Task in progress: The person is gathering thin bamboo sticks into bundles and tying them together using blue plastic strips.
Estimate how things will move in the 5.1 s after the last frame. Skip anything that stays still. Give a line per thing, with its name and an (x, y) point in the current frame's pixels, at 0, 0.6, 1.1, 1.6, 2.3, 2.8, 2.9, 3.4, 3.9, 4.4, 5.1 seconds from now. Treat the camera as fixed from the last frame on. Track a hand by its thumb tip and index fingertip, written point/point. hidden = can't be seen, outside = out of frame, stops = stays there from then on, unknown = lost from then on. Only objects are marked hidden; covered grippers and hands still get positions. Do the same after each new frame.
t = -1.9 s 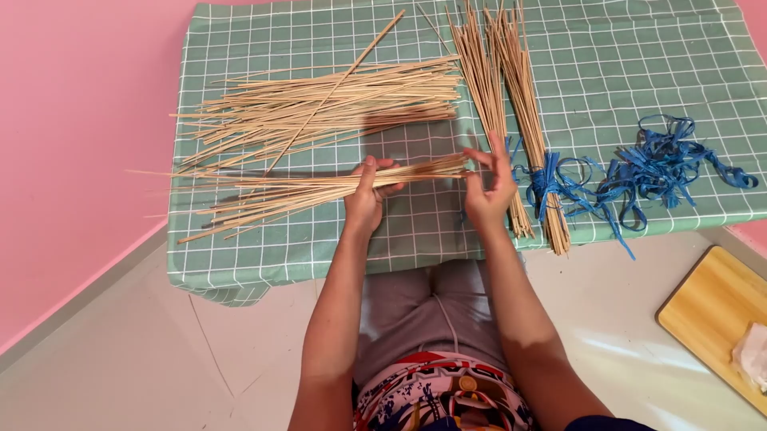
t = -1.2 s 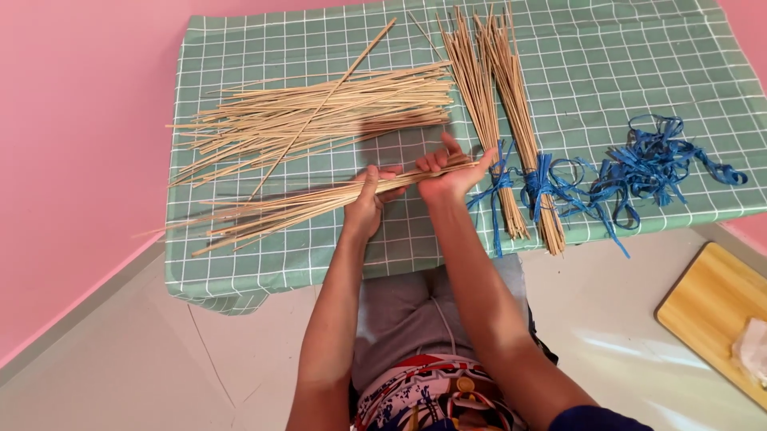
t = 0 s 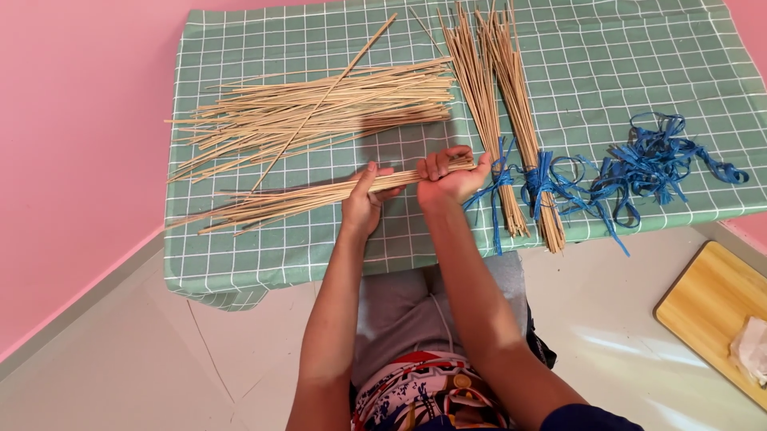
thin bamboo stick: hidden hidden hidden hidden hidden hidden hidden (374, 135) (432, 129) (339, 181) hidden
left hand: (370, 166)/(387, 171) (368, 170)/(386, 174) (367, 178)/(382, 176) (368, 179)/(378, 179) (368, 177)/(376, 166) (352, 168)/(381, 169) (353, 168)/(382, 169) (355, 165)/(382, 165) (355, 165)/(381, 159) (359, 166)/(380, 159) (349, 168)/(369, 167)
right hand: (494, 154)/(459, 155) (467, 155)/(450, 159) (460, 162)/(449, 162) (459, 162)/(449, 162) (447, 113)/(440, 101) (422, 135)/(419, 131) (424, 134)/(421, 133) (487, 118)/(479, 116) (551, 120)/(545, 108) (458, 169)/(450, 164) (460, 170)/(489, 131)

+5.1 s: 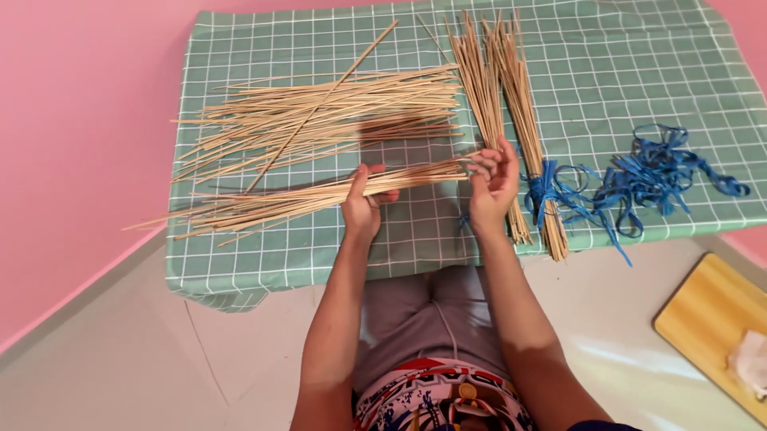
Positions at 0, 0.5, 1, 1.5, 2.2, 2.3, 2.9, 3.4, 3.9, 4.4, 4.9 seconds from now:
left hand: (359, 168)/(379, 168) (371, 165)/(390, 157) (367, 165)/(389, 160) (362, 167)/(383, 174) (364, 168)/(384, 177) stops
right hand: (471, 174)/(503, 136) (476, 174)/(513, 145) (476, 170)/(506, 147) (462, 172)/(500, 147) (459, 172)/(475, 152) (461, 172)/(474, 152) (450, 174)/(455, 166) (463, 172)/(461, 171) (473, 168)/(476, 170) (462, 131)/(457, 123) (488, 131)/(482, 130)

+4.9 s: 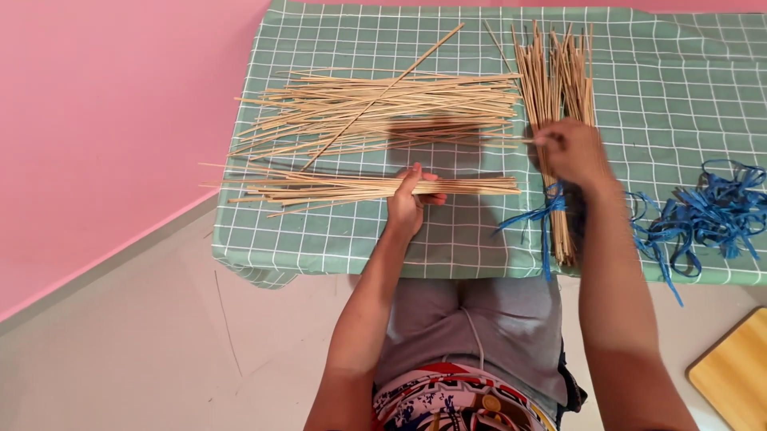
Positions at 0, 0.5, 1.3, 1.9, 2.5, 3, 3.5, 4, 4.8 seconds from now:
thin bamboo stick: (413, 142) (430, 151) hidden hidden hidden hidden hidden hidden hidden
left hand: (414, 165)/(431, 179) (421, 164)/(439, 173) (423, 165)/(433, 171) (418, 166)/(424, 171) (416, 166)/(424, 173) (413, 166)/(423, 174) (412, 166)/(422, 175) (417, 168)/(428, 176) (412, 163)/(430, 158)
right hand: (543, 141)/(536, 140) (545, 165)/(540, 163) (508, 178)/(504, 171) (534, 169)/(540, 155) (545, 170)/(550, 157) (541, 174)/(544, 161) (532, 176)/(532, 165) (510, 153)/(507, 143) (509, 174)/(495, 173)

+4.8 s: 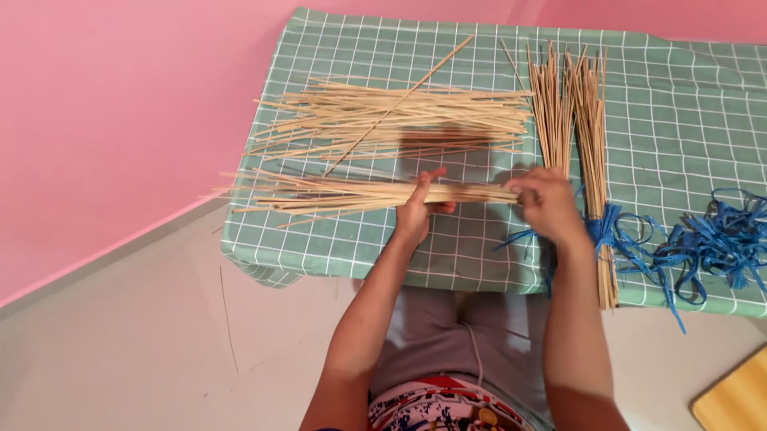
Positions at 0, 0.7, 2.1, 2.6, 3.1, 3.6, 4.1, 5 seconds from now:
thin bamboo stick: hidden hidden (437, 156) (477, 146) (439, 168) hidden hidden hidden
left hand: (423, 173)/(442, 169) (416, 171)/(434, 176) (427, 174)/(438, 165) (425, 173)/(442, 172) (428, 174)/(440, 172) (423, 175)/(434, 169) (423, 175)/(435, 177) (420, 172)/(436, 187)
right hand: (520, 189)/(505, 188) (512, 197)/(523, 178) (540, 172)/(534, 166) (579, 191)/(584, 168) (526, 190)/(524, 177) (521, 196)/(550, 175) (523, 199)/(549, 179) (523, 190)/(524, 186)

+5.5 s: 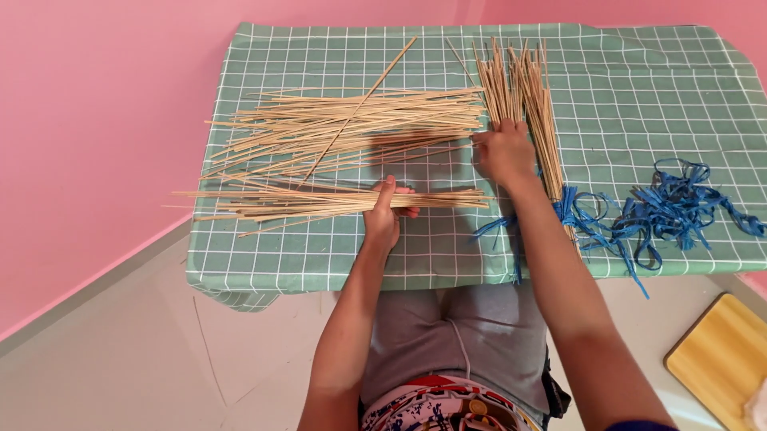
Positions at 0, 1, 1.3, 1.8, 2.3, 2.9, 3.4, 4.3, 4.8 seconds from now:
thin bamboo stick: (383, 163) (400, 194) (400, 199) (415, 136) hidden hidden hidden hidden hidden
left hand: (387, 177)/(404, 191) (389, 178)/(405, 191) (389, 179)/(407, 192) (394, 179)/(412, 189) (387, 178)/(403, 171) (373, 177)/(396, 180) stops
right hand: (481, 148)/(476, 141) (467, 175)/(460, 170) (483, 164)/(477, 166) (525, 126)/(518, 127) (464, 181)/(454, 185) (466, 183)/(496, 158) (466, 183)/(487, 163) (474, 141)/(469, 131) (508, 136)/(508, 128)

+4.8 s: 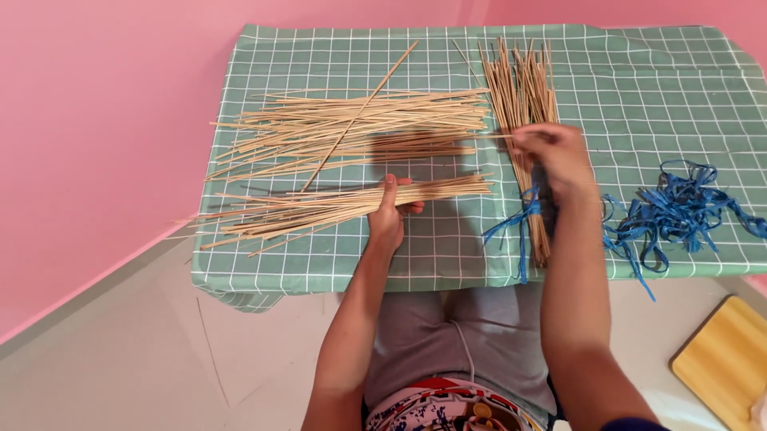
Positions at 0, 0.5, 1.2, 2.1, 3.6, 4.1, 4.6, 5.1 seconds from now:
thin bamboo stick: (401, 140) (410, 166) (398, 183) hidden hidden hidden hidden hidden
thin bamboo stick: hidden hidden hidden hidden (437, 145) (427, 162) (406, 179) (399, 188)
right hand: (517, 138)/(517, 130) (548, 160)/(550, 163) (513, 182)/(535, 185) (508, 190)/(498, 184) (542, 125)/(546, 126) (536, 150)/(539, 156) (513, 171)/(515, 176) (510, 174)/(522, 175)

